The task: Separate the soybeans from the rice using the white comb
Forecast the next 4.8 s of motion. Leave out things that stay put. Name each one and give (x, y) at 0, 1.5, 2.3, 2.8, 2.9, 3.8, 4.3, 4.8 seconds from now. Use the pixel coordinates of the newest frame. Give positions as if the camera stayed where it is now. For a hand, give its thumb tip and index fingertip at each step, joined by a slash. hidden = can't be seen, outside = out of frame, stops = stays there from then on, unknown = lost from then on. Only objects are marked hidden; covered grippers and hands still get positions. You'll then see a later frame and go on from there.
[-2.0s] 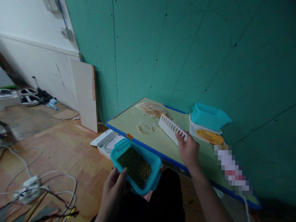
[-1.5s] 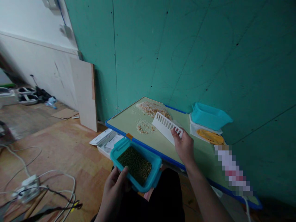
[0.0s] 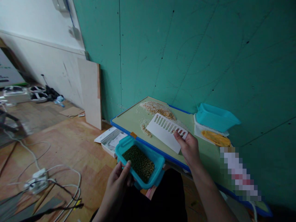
teal plastic container of beans: (140, 162) (139, 162) (139, 162) (139, 162) (137, 161) (134, 159) stops
white slotted comb: (166, 133) (160, 133) (168, 141) (164, 136) (162, 135) (164, 135) (158, 134) (158, 134)
left hand: (131, 163)/(131, 170) (130, 163)/(130, 169) (129, 163)/(131, 169) (128, 161)/(127, 167) (127, 160)/(126, 166) (124, 159)/(124, 166) stops
right hand: (174, 132)/(173, 130) (167, 132)/(166, 131) (177, 140)/(175, 139) (172, 138)/(171, 138) (170, 136)/(169, 136) (171, 136)/(171, 137) (164, 135)/(164, 136) (165, 136)/(164, 136)

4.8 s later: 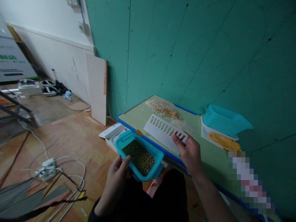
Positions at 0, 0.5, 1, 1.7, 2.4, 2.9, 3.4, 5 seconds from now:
white slotted comb: (166, 134) (167, 133) (163, 134) (162, 136) (143, 142) (162, 146) (165, 130) (160, 121)
right hand: (173, 135)/(171, 136) (174, 135)/(173, 135) (170, 135)/(169, 136) (169, 137)/(169, 139) (157, 153)/(149, 149) (175, 159)/(167, 154) (171, 139)/(168, 137) (165, 122)/(166, 124)

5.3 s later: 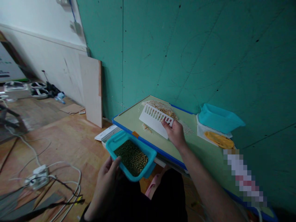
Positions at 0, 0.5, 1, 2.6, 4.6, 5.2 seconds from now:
teal plastic container of beans: (132, 156) (133, 155) (133, 155) hidden (128, 151) (133, 152)
white slotted comb: (156, 120) (152, 121) (148, 121) (149, 127) (150, 132) (169, 122)
right hand: (162, 121)/(162, 123) (158, 122)/(160, 124) (154, 121)/(155, 123) (156, 129)/(156, 131) (158, 137)/(157, 137) (175, 123)/(175, 125)

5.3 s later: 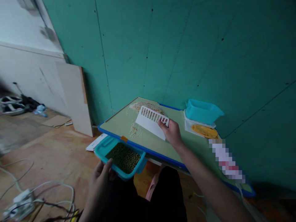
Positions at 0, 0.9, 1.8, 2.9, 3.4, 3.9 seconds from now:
teal plastic container of beans: (121, 157) (121, 158) (121, 158) (121, 158) (122, 158) (117, 162)
white slotted comb: (152, 122) (143, 122) (136, 125) (133, 131) (133, 132) (110, 129)
right hand: (158, 121)/(159, 123) (149, 120)/(150, 119) (142, 123)/(144, 124) (139, 127)/(142, 128) (139, 131)/(141, 132) (116, 141)/(111, 132)

